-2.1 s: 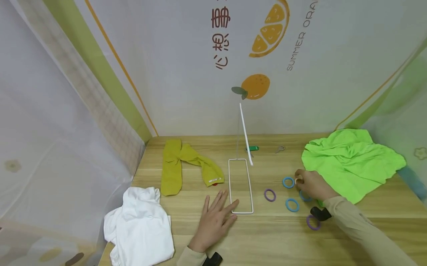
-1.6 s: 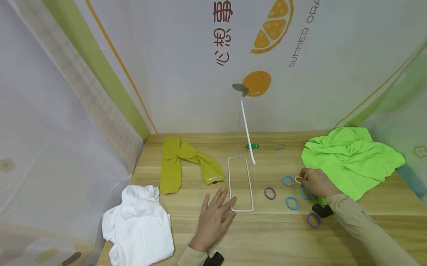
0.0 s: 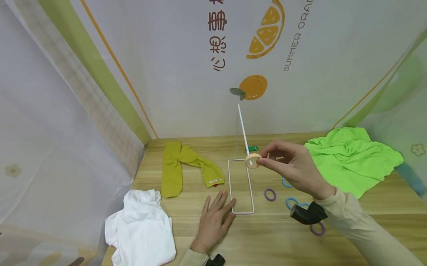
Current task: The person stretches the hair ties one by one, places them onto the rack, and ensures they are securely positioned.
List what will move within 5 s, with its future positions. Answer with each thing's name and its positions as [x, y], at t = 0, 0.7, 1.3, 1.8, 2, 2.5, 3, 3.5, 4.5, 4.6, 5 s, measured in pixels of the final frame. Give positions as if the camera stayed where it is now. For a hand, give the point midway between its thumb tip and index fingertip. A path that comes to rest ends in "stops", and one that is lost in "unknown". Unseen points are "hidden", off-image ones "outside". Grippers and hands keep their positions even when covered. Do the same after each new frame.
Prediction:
peach hair tie: [253, 160] [252, 153] [245, 137] [243, 127] [242, 124] stops
blue hair tie: [287, 183] [287, 183] [287, 183] [287, 183] [287, 183] [287, 183] [287, 183] [288, 184] [277, 172] [275, 170] [266, 168]
right hand: [261, 161] [258, 155] [251, 140] [247, 130] [247, 127] [252, 126] [283, 166] [292, 183] [280, 169] [278, 167] [272, 164]

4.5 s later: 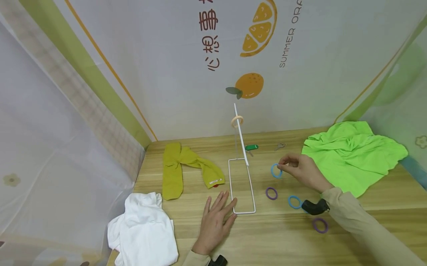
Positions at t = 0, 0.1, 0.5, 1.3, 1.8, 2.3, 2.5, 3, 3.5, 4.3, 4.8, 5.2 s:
peach hair tie: [237, 121] [237, 121] [237, 121] [237, 121] [237, 121] [237, 121] [236, 119] [237, 113] stops
blue hair tie: [277, 171] [274, 169] [264, 167] [248, 165] [241, 139] [238, 125] [237, 123] [236, 117] stops
purple hair tie: [272, 194] [272, 194] [272, 194] [272, 194] [272, 194] [272, 194] [272, 194] [272, 194] [272, 194] [271, 192] [263, 177] [261, 171]
right hand: [280, 167] [277, 166] [269, 163] [255, 160] [247, 141] [243, 127] [242, 124] [242, 118] [269, 169] [272, 189] [266, 174] [265, 167]

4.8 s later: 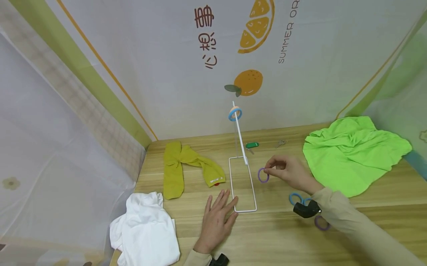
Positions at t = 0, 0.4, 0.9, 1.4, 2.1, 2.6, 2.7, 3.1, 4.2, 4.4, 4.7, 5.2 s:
purple hair tie: [264, 175] [260, 170] [250, 170] [244, 157] [238, 133] [236, 123] [237, 121] [236, 119] stops
right hand: [266, 172] [264, 166] [257, 165] [250, 155] [245, 131] [244, 123] [244, 121] [243, 119] [290, 193] [291, 194] [287, 194] [297, 198]

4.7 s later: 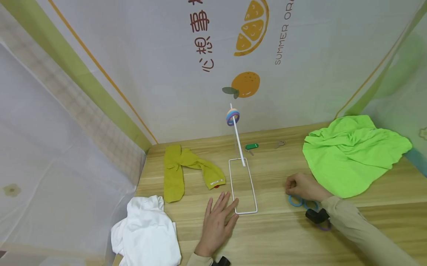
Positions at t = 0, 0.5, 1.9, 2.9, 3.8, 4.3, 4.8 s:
blue hair tie: [295, 200] [296, 200] [251, 172] [241, 144] [234, 123] stops
right hand: [287, 194] [297, 199] [258, 166] [247, 147] [240, 126] [253, 133] [290, 182]

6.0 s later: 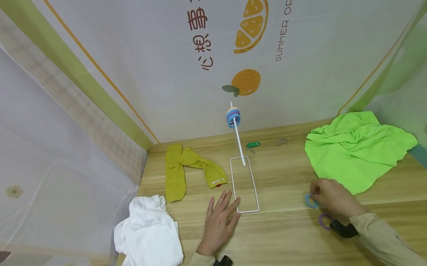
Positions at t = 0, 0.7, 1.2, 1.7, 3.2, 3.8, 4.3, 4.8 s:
blue hair tie: [312, 200] [281, 181] [255, 174] [244, 165] [237, 133] [235, 124] stops
right hand: [312, 198] [286, 180] [264, 173] [252, 165] [242, 137] [239, 127] [254, 140] [320, 211]

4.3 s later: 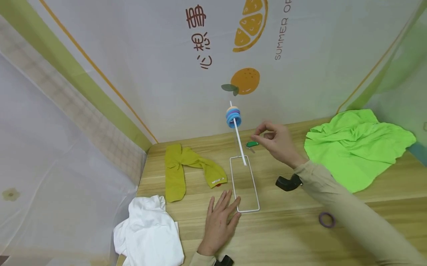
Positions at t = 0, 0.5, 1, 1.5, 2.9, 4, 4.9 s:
purple hair tie: [326, 219] [327, 219] [316, 209] [272, 178] [246, 160] [239, 137] [236, 125]
right hand: [254, 139] [321, 210] [318, 206] [278, 175] [255, 160] [245, 139] [242, 128]

